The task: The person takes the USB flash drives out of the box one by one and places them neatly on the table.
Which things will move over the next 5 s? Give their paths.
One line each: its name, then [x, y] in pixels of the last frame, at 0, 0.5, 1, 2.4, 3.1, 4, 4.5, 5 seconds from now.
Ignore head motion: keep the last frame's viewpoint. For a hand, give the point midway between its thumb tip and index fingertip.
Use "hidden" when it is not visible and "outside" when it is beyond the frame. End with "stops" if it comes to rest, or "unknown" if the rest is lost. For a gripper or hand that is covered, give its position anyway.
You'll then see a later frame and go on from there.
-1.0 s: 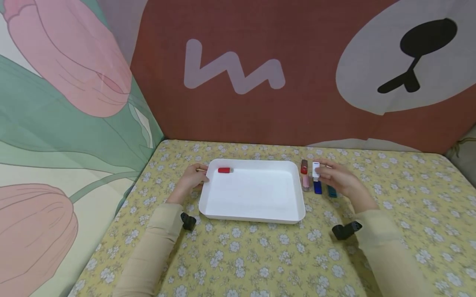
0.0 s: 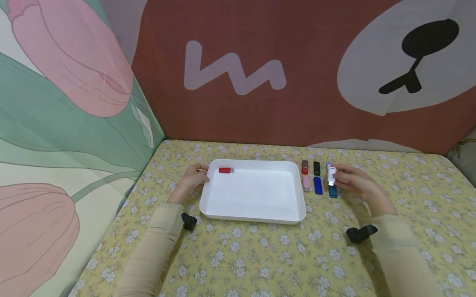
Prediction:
white USB flash drive: [332, 176] [337, 177] [342, 180] [347, 187] stops
right hand: [335, 169] [338, 172] [344, 175] [350, 182] [350, 182] [351, 183] [352, 183] [353, 179]

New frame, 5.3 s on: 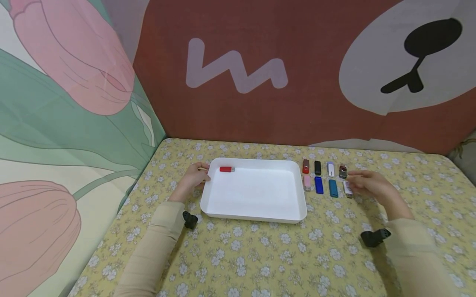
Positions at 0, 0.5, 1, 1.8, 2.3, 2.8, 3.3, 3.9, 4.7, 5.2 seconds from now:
right hand: [351, 175] [332, 163] [299, 158] [256, 166] [241, 167] [238, 169] [234, 169] [234, 172] stops

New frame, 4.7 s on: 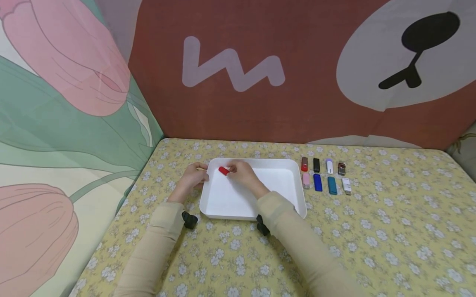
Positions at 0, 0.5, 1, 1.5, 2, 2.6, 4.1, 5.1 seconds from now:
red USB flash drive: [225, 171] [225, 172] [225, 172] [224, 169] [228, 165] [241, 166] [290, 167] [307, 187]
white plastic tray: [253, 189] [253, 189] [253, 189] [253, 189] [253, 189] [253, 190] [243, 188] [242, 188]
left hand: [210, 173] [211, 173] [210, 173] [210, 173] [210, 173] [210, 173] [201, 171] [201, 171]
right hand: [229, 171] [231, 173] [229, 174] [229, 171] [232, 168] [244, 163] [292, 161] [307, 183]

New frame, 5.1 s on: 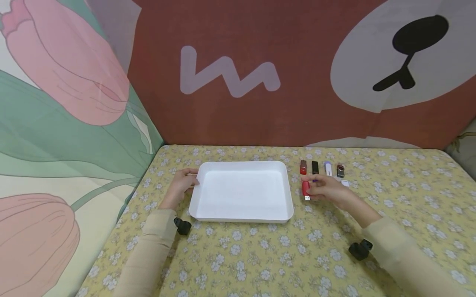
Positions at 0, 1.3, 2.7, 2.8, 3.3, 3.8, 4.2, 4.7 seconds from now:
red USB flash drive: [306, 190] [307, 199] stops
right hand: [306, 185] [308, 197] stops

